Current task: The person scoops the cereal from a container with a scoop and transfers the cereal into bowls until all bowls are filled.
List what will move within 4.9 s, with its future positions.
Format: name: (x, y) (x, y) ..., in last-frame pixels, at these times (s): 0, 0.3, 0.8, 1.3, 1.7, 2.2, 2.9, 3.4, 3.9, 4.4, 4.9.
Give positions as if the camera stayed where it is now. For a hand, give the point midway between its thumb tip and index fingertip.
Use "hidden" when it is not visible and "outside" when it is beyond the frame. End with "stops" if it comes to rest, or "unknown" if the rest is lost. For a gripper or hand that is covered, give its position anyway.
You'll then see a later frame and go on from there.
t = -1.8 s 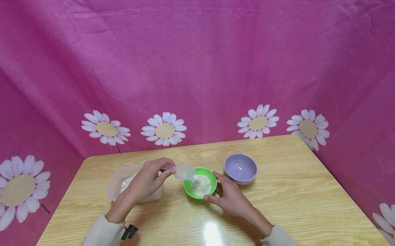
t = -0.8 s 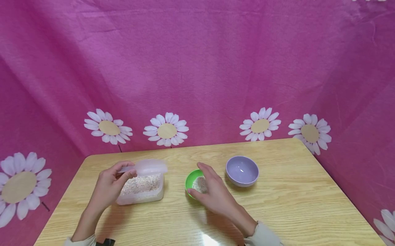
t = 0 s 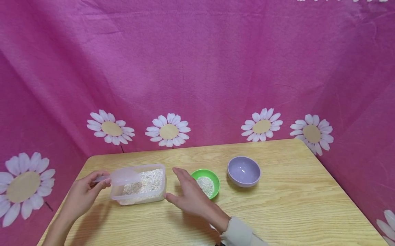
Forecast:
translucent plastic scoop: (120, 177) (121, 178) (125, 184) (136, 185) (141, 184) (139, 184) (125, 175) (134, 169) (157, 165) (175, 168) (183, 173)
left hand: (117, 175) (117, 175) (122, 180) (134, 182) (141, 182) (139, 181) (121, 173) (128, 170) (151, 165) (171, 166) (178, 170)
right hand: (173, 177) (170, 179) (165, 181) (165, 180) (164, 180) (165, 180) (172, 172) (186, 167) (207, 169) (211, 177) (211, 180)

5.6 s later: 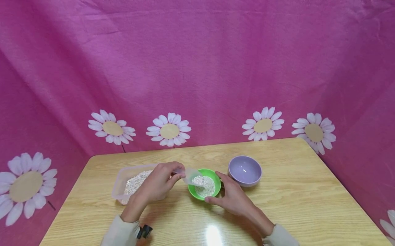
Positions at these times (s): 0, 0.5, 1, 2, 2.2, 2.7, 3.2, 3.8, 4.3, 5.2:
translucent plastic scoop: (190, 176) (187, 170) (175, 169) (123, 177) (122, 178) (125, 183) (135, 186) (141, 185) (136, 184) (129, 176)
left hand: (189, 172) (183, 168) (168, 166) (121, 174) (118, 175) (124, 179) (133, 181) (140, 182) (134, 181) (125, 175)
right hand: (213, 182) (213, 182) (211, 178) (172, 177) (168, 178) (164, 179) (165, 179) (165, 178) (167, 179) (183, 171)

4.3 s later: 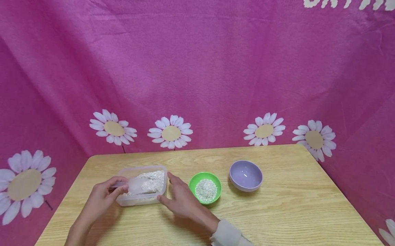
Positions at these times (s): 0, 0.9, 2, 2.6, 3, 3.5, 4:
translucent plastic scoop: (136, 186) (129, 177) (177, 172) (189, 179) (189, 174) (185, 172) (165, 170)
left hand: (134, 182) (125, 175) (172, 170) (186, 174) (186, 169) (181, 169) (159, 167)
right hand: (168, 181) (184, 174) (213, 181) (215, 187) (215, 187) (215, 187) (207, 177)

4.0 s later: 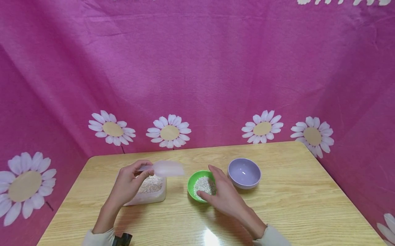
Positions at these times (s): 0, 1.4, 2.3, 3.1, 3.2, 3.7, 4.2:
translucent plastic scoop: (164, 169) (124, 182) (135, 188) (144, 186) (144, 186) (144, 186) (137, 183)
left hand: (158, 166) (122, 178) (132, 183) (144, 183) (144, 183) (143, 183) (134, 179)
right hand: (206, 176) (167, 183) (164, 180) stops

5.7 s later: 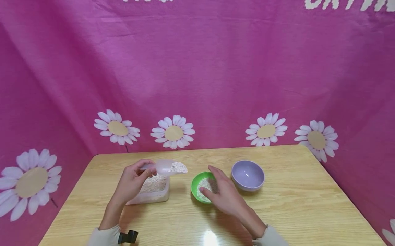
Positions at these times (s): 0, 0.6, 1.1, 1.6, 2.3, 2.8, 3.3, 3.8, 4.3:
translucent plastic scoop: (164, 167) (185, 173) (193, 178) (193, 175) (179, 169) (149, 170) (129, 178) (127, 181) (130, 185)
left hand: (160, 166) (180, 170) (191, 174) (191, 169) (173, 166) (144, 168) (126, 175) (126, 176) (131, 181)
right hand: (207, 174) (217, 183) (217, 185) (217, 185) (214, 179) (188, 177) (175, 180) (167, 183) (168, 181)

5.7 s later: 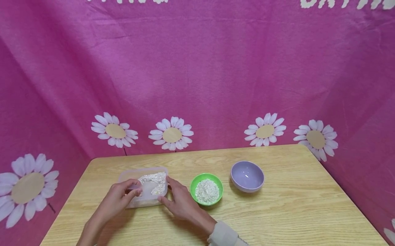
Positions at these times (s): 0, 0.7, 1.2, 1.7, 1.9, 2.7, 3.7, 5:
translucent plastic scoop: (147, 189) (142, 186) (133, 184) (131, 180) (139, 179) (174, 175) (190, 184) (190, 176)
left hand: (147, 186) (140, 184) (129, 181) (128, 180) (135, 178) (170, 172) (188, 180) (188, 171)
right hand: (167, 183) (167, 184) (172, 180) (189, 174) (196, 174) (214, 182) (215, 187) unknown

